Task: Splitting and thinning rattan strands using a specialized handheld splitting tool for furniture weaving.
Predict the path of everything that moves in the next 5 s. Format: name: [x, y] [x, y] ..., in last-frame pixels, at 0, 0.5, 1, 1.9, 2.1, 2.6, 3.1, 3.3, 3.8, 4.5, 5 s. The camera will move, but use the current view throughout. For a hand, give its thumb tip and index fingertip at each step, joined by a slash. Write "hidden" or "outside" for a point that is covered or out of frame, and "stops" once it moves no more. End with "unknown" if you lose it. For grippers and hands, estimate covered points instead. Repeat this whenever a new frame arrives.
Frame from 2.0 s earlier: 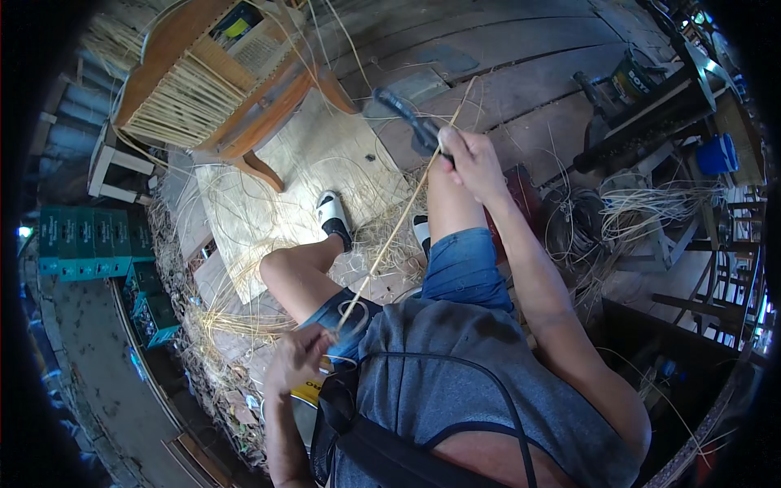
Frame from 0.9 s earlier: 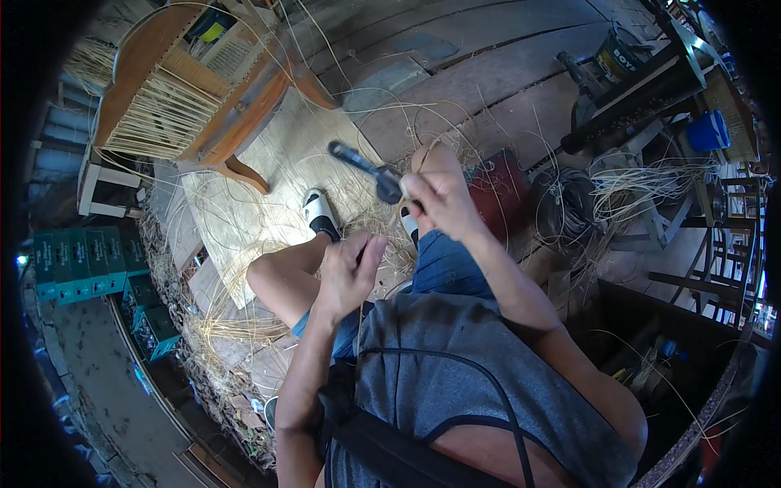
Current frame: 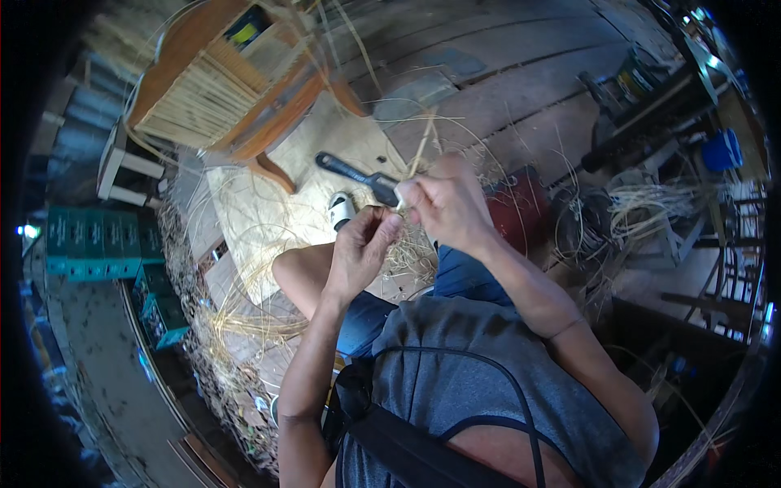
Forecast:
black two-handled splitting tool: [383, 188] [386, 189] [424, 125] [420, 132] [398, 175] [412, 170] [418, 140] [399, 178] [460, 106] [426, 168] [441, 92]
long thin rattan strand: [402, 204] [388, 225] [411, 215] [410, 197] [415, 191] [409, 220] [414, 200] [413, 196] [434, 214] [439, 185] [413, 199]
left hand: [393, 229]/[388, 231] [364, 282]/[363, 291] [362, 281]/[340, 242] [369, 288]/[354, 276] [407, 207]/[400, 212] [386, 269]/[385, 280] [366, 266]/[353, 244] [411, 208]/[407, 216] [375, 322]/[376, 329] [434, 195]/[431, 210] [353, 325]/[355, 339]
right hand: [407, 185]/[412, 197] [409, 168]/[410, 191] [448, 124]/[449, 143] [443, 130]/[448, 152] [424, 174]/[427, 186] [433, 158]/[432, 182] [436, 135]/[446, 158] [422, 174]/[430, 189] [483, 109]/[479, 134] [449, 162]/[452, 181] [464, 84]/[458, 107]

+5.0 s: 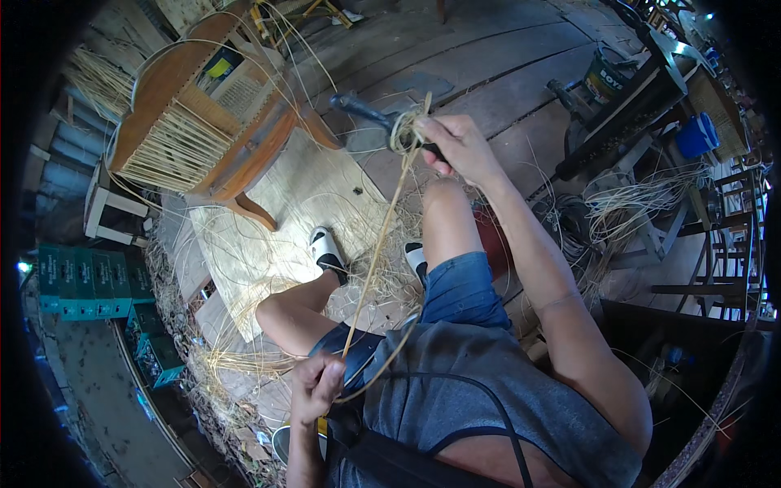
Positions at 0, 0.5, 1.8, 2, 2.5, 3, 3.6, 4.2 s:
black two-handled splitting tool: [402, 129] [350, 186] [444, 18] [331, 143] [516, 72] [532, 91] [348, 142] [468, 207]
long thin rattan strand: [382, 239] [375, 199] [330, 205] [338, 236] [289, 161] [300, 177] [343, 218] [221, 160]
left hand: [338, 362]/[342, 374] [360, 261]/[345, 239] [295, 401]/[306, 408] [320, 311]/[320, 313] [153, 267]/[153, 260] [134, 257]/[141, 249] [338, 200]/[339, 195] [165, 64]/[166, 73]
right hand: [424, 119]/[420, 142] [377, 178]/[387, 197] [461, 19]/[458, 39] [361, 135]/[360, 154] [524, 67]/[520, 77] [540, 88]/[536, 97] [377, 135]/[352, 152] [488, 204]/[475, 221]

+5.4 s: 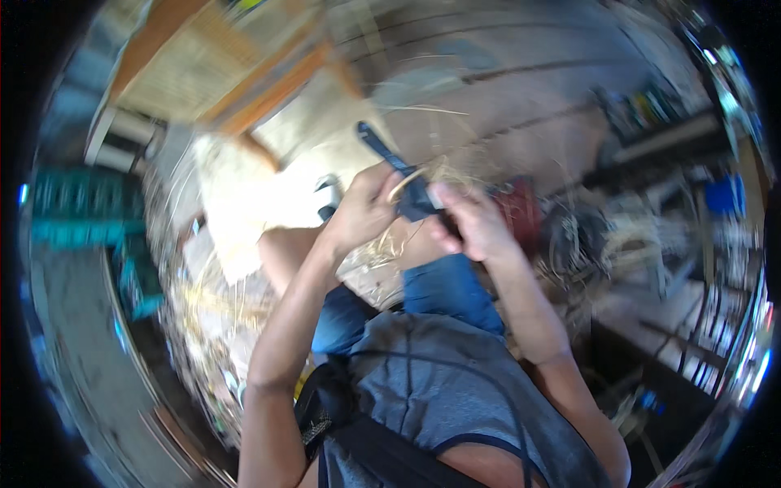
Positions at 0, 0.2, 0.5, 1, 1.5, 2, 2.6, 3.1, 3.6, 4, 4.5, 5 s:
black two-handled splitting tool: [415, 193] [401, 171] [483, 125] [393, 161] [381, 170] [342, 189] [697, 32] [458, 184] [465, 75] [465, 47] [396, 267] [669, 28]
long thin rattan strand: hidden hidden hidden hidden [283, 270] [261, 302] [363, 226] [343, 193] [377, 220] [361, 218] [364, 213] [349, 80]
left hand: [396, 174]/[402, 180] [289, 120]/[288, 125] [232, 134]/[232, 135] [293, 226]/[295, 230] [288, 272]/[292, 271] [276, 296]/[279, 293] [279, 314]/[279, 306] [321, 247]/[333, 230] [316, 303]/[322, 305] [293, 330]/[295, 338] [328, 219]/[328, 182] [186, 233]/[190, 225]
right hand: [441, 185]/[431, 209] [420, 164]/[419, 182] [487, 124]/[479, 136] [400, 154]/[400, 167] [388, 161]/[389, 172] [349, 182]/[347, 198] [700, 35]/[684, 18] [487, 169]/[452, 171] [492, 74]/[467, 84] [490, 45]/[465, 55] [428, 228]/[419, 228] [664, 34]/[663, 37]

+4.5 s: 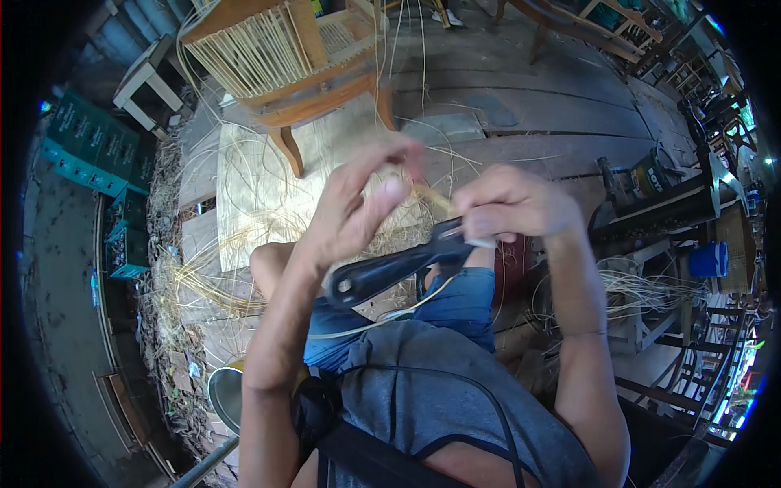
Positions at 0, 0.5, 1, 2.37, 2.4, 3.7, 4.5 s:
black two-handled splitting tool: [449, 244] [671, 104] [390, 171] [393, 223] [393, 216] [411, 254] [382, 270]
long thin rattan strand: [433, 198] [417, 105] [375, 219] [380, 250] [382, 253] [404, 250] [388, 284]
left hand: [404, 195]/[404, 172] [228, 191]/[232, 187] [357, 225]/[364, 224] [364, 251]/[371, 249] [369, 254]/[375, 254] [394, 267]/[395, 264] [383, 289]/[382, 299]
right hand: [484, 213]/[470, 219] [665, 109]/[665, 113] [422, 171]/[400, 180] [436, 215]/[425, 225] [427, 212]/[415, 223] [421, 256]/[428, 256] [394, 271]/[405, 284]

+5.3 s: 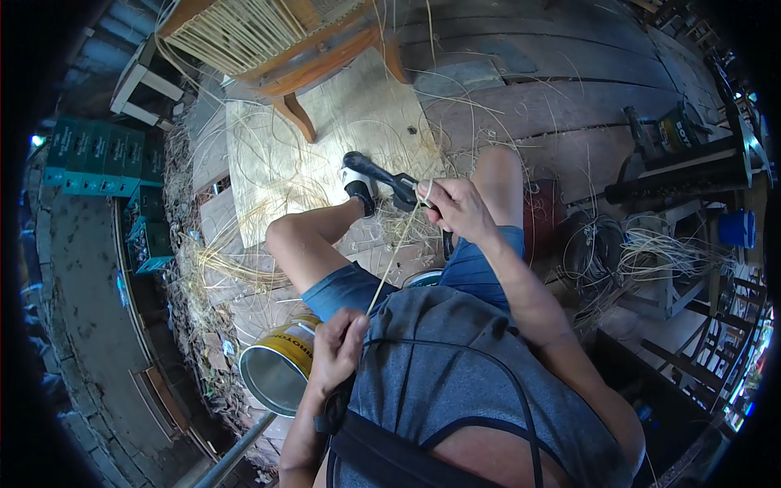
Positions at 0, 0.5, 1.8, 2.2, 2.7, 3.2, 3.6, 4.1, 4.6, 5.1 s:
black two-handled splitting tool: [406, 192] [403, 161] [461, 96] [430, 181] [468, 128] [430, 170] [424, 195] [492, 97] [431, 167] [453, 107]
long thin rattan strand: [395, 254] [387, 241] [394, 203] [440, 196] [432, 203] [435, 191] [430, 213] [434, 205] [440, 190] [418, 199]
left hand: [364, 317]/[367, 323] [343, 337]/[333, 322] [278, 361]/[272, 357] [432, 204]/[424, 213] [361, 291]/[358, 299] [418, 211]/[407, 202] [428, 219]/[415, 230] [343, 330]/[340, 338] [435, 203]/[429, 213] [359, 304]/[359, 312]
right hand: [414, 189]/[414, 210] [423, 157]/[427, 181] [485, 98]/[476, 120] [447, 181]/[442, 201] [490, 126]/[482, 147] [452, 170]/[446, 190] [442, 194]/[440, 211] [505, 101]/[495, 122] [449, 169]/[448, 184] [471, 105]/[460, 127]

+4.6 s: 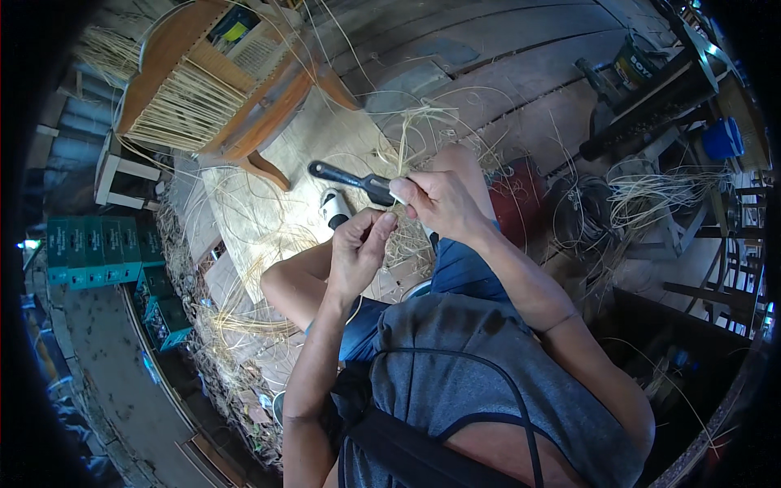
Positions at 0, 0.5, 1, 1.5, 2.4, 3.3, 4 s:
black two-handled splitting tool: [379, 189] [386, 126] [372, 185] [375, 203] [418, 88] [407, 134] [380, 174]
long thin rattan strand: [394, 207] [374, 222] [389, 200] [391, 218] [380, 228] [401, 202] [396, 192]
left hand: [392, 221]/[392, 231] [346, 330]/[350, 336] [385, 204]/[389, 215] [391, 228]/[393, 239] [325, 362]/[321, 367] [373, 272]/[370, 282] [387, 207]/[390, 221]
right hand: [394, 186]/[402, 199] [402, 118]/[399, 142] [389, 185]/[398, 200] [392, 195]/[397, 218] [436, 87]/[440, 112] [426, 127]/[424, 149] [398, 174]/[407, 185]

